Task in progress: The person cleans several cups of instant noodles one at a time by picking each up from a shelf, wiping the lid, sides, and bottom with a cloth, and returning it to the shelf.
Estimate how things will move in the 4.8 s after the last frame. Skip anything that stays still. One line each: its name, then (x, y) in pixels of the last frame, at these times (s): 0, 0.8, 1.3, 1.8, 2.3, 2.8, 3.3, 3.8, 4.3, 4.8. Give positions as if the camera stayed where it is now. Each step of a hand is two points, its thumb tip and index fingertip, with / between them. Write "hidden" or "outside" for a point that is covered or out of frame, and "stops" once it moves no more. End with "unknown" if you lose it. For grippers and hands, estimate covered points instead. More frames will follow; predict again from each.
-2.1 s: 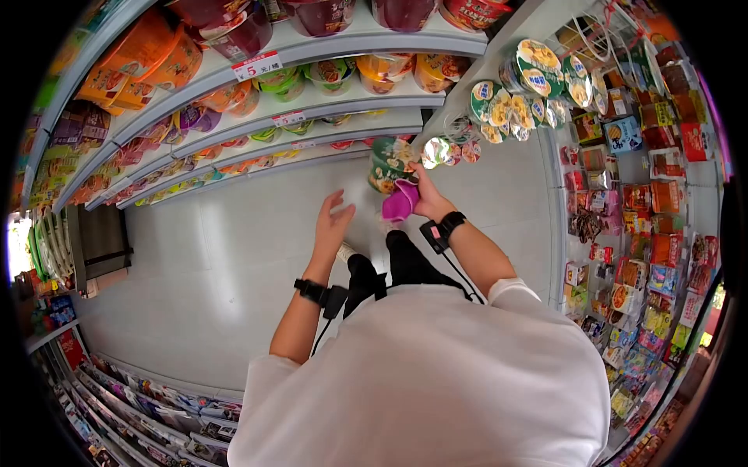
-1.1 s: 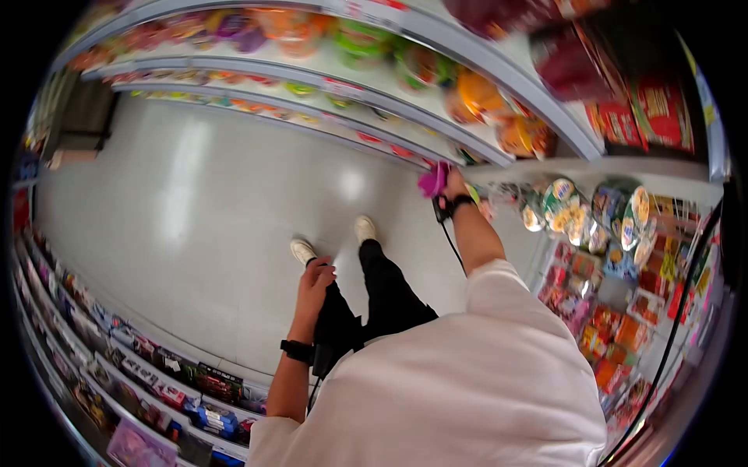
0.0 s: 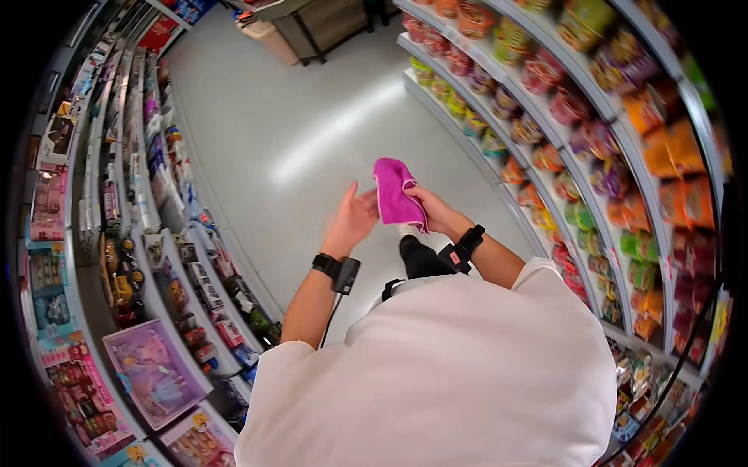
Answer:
magenta cleaning cloth: (397, 195) (372, 107) (314, 55) (332, 35) (324, 34) (329, 44) (353, 52) (368, 76) (376, 101) (397, 87)
left hand: (353, 178)/(376, 178) (276, 92)/(285, 97) (307, 38)/(321, 50) (313, 32)/(320, 36) (321, 17)/(330, 20) (337, 30)/(338, 37) (357, 46)/(357, 49) (359, 83)/(366, 80) (396, 61)/(397, 67) (414, 58)/(413, 61)
right hand: (403, 188)/(392, 189) (376, 92)/(377, 99) (329, 50)/(324, 53) (344, 50)/(341, 44) (336, 46)/(340, 47) (332, 56)/(348, 54) (351, 50)/(353, 59) (376, 82)/(372, 76) (381, 101)/(378, 102) (400, 88)/(398, 88)

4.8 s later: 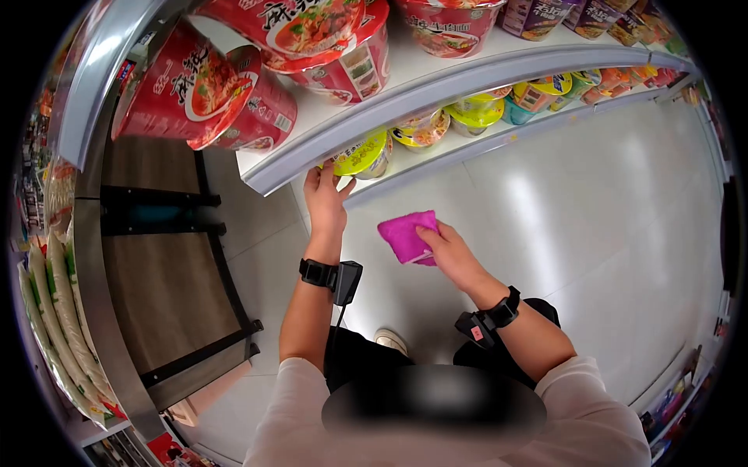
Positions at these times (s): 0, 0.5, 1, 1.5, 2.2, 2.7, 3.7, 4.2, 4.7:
magenta cleaning cloth: (408, 236) (461, 179) (446, 180) (404, 203) (397, 209) (453, 173) (436, 187) (390, 207) (437, 185)
yellow instant noodle cup: (361, 154) (416, 205) (409, 220) (418, 219) (410, 212) (374, 200) (396, 213) (379, 220) (396, 204)
left hand: (328, 160)/(335, 165) (379, 219)/(386, 224) (361, 214)/(388, 200) (388, 223)/(384, 205) (378, 220)/(373, 198) (334, 216)/(355, 191) (375, 214)/(380, 197) (363, 214)/(374, 197) (354, 216)/(383, 195)
right hand: (418, 229)/(409, 233) (455, 178)/(431, 175) (444, 185)/(425, 185) (403, 233)/(403, 193) (407, 243)/(400, 199) (463, 188)/(452, 172) (435, 193)/(424, 172) (400, 249)/(376, 216) (441, 199)/(421, 177)

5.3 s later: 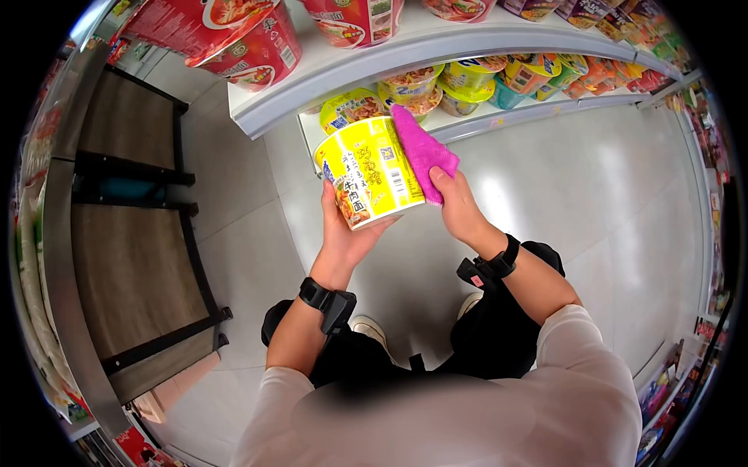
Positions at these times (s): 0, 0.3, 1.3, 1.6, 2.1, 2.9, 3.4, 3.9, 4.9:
magenta cleaning cloth: (423, 153) (441, 151) (426, 147) (405, 157) (408, 156) (444, 154) (442, 196) (439, 157) (428, 160)
yellow instant noodle cup: (370, 172) (388, 169) (378, 163) (369, 172) (359, 165) (386, 180) (397, 192) (410, 202) (393, 190)
left hand: (322, 177)/(371, 161) (345, 176)/(367, 164) (328, 167)/(366, 157) (323, 167)/(368, 158) (315, 171)/(367, 150) (344, 158)/(382, 161) (353, 167)/(386, 191) (365, 177)/(406, 195) (356, 187)/(400, 178)
right hand: (431, 169)/(410, 155) (435, 170)/(418, 157) (432, 161)/(420, 144) (416, 169)/(411, 134) (416, 170)/(415, 133) (454, 143)/(433, 138) (423, 160)/(409, 177) (421, 157)/(427, 180) (417, 156)/(416, 157)

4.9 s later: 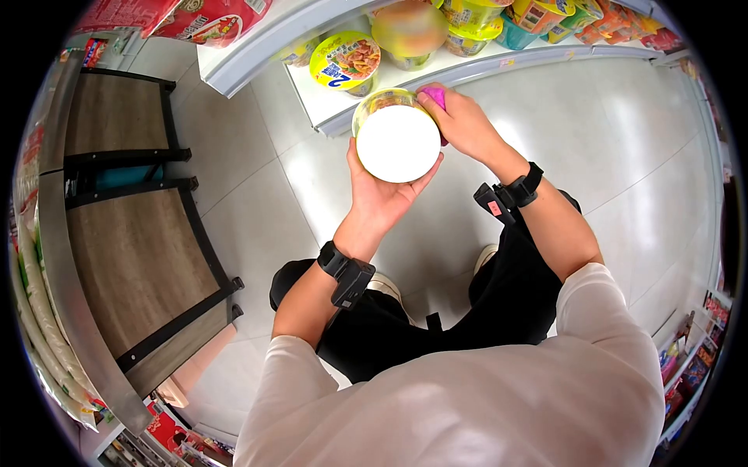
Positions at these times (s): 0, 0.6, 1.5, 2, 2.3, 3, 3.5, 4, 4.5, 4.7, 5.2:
magenta cleaning cloth: (435, 100) (435, 101) (446, 89) (456, 145) (456, 130) (367, 116) (391, 110) (423, 135) (429, 90) (383, 132) (374, 158)
yellow instant noodle cup: (396, 135) (396, 136) (392, 114) (405, 102) (421, 76) (335, 72) (336, 65) stops
yellow instant noodle cup: (345, 62) (345, 62) (345, 62) (345, 62) (339, 63) (254, 126) (312, 133) (369, 142) (386, 131) (403, 136) (383, 131)
left hand: (354, 135)/(404, 122) (359, 133)/(405, 124) (372, 128)/(376, 112) (324, 90)/(329, 81) (323, 73)/(324, 88) (236, 153)/(249, 150) (280, 145)/(294, 149) (309, 130)/(347, 125) (345, 118)/(350, 115) (359, 127)/(372, 120) (338, 123)/(369, 117)
right hand: (421, 96)/(421, 98) (422, 97)/(422, 105) (440, 71)/(428, 73) (427, 93)/(410, 108) (438, 76)/(423, 86) (351, 68)/(355, 67) (377, 77)/(377, 88) (402, 108)/(386, 116) (418, 97)/(423, 69) (370, 166)/(372, 112) (374, 184)/(357, 151)

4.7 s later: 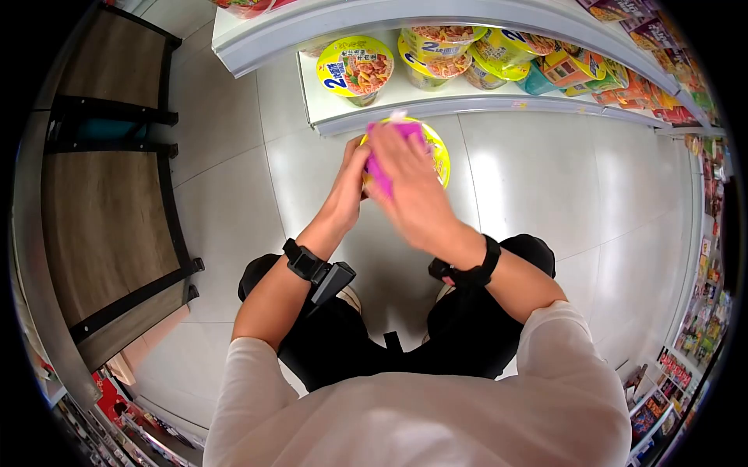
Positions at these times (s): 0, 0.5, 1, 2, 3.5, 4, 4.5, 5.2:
magenta cleaning cloth: (392, 154) (377, 180) (439, 125) (398, 136) (422, 120) (441, 111) (406, 118) (453, 132)
yellow instant noodle cup: (406, 159) (388, 149) (394, 168) (380, 136) (381, 131) (385, 126) (379, 138) (353, 116)
left hand: (365, 140)/(377, 134) (343, 131)/(376, 131) (343, 128)/(374, 133) (361, 137)/(366, 123) (360, 135)/(352, 111) (332, 123)/(384, 120) (329, 130)/(385, 124) (298, 121)/(361, 108)
right hand: (369, 186)/(385, 130) (370, 206)/(361, 169) (450, 118)/(407, 113) (376, 194)/(368, 141) (421, 146)/(429, 95) (444, 126)/(439, 89) (390, 167)/(383, 117) (450, 163)/(445, 122)

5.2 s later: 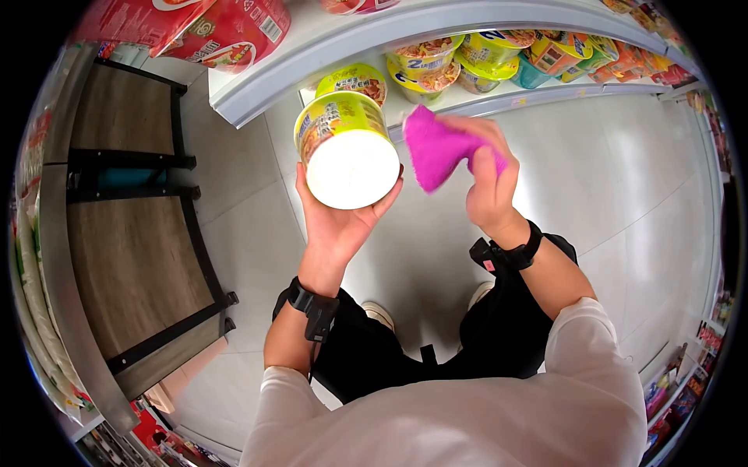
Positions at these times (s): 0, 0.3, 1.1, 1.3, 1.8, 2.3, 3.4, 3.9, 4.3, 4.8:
magenta cleaning cloth: (442, 147) (398, 164) (400, 169) (415, 164) (444, 161) (455, 98) (402, 162) (367, 174) (414, 156) (363, 124)
yellow instant noodle cup: (346, 149) (352, 153) (299, 124) (312, 99) (342, 87) (334, 94) stops
yellow instant noodle cup: (423, 53) (423, 53) (423, 53) (423, 53) (423, 53) (421, 59) (393, 160) (393, 164) (370, 152) (381, 155)
left hand: (301, 159)/(357, 137) (302, 169)/(358, 146) (329, 159)/(271, 129) (343, 119)/(281, 95) (367, 107)/(317, 84) (413, 150)/(419, 148) (352, 151)/(375, 133) (351, 165)/(359, 137) (316, 157)/(340, 135) (324, 130)/(357, 116)
right hand: (444, 178)/(432, 139) (387, 213)/(389, 145) (410, 152)/(405, 158) (429, 146)/(422, 142) (451, 135)/(440, 124) (446, 32)/(444, 48) (395, 183)/(396, 149) (376, 199)/(359, 166) (427, 170)/(404, 162) (380, 133)/(361, 93)

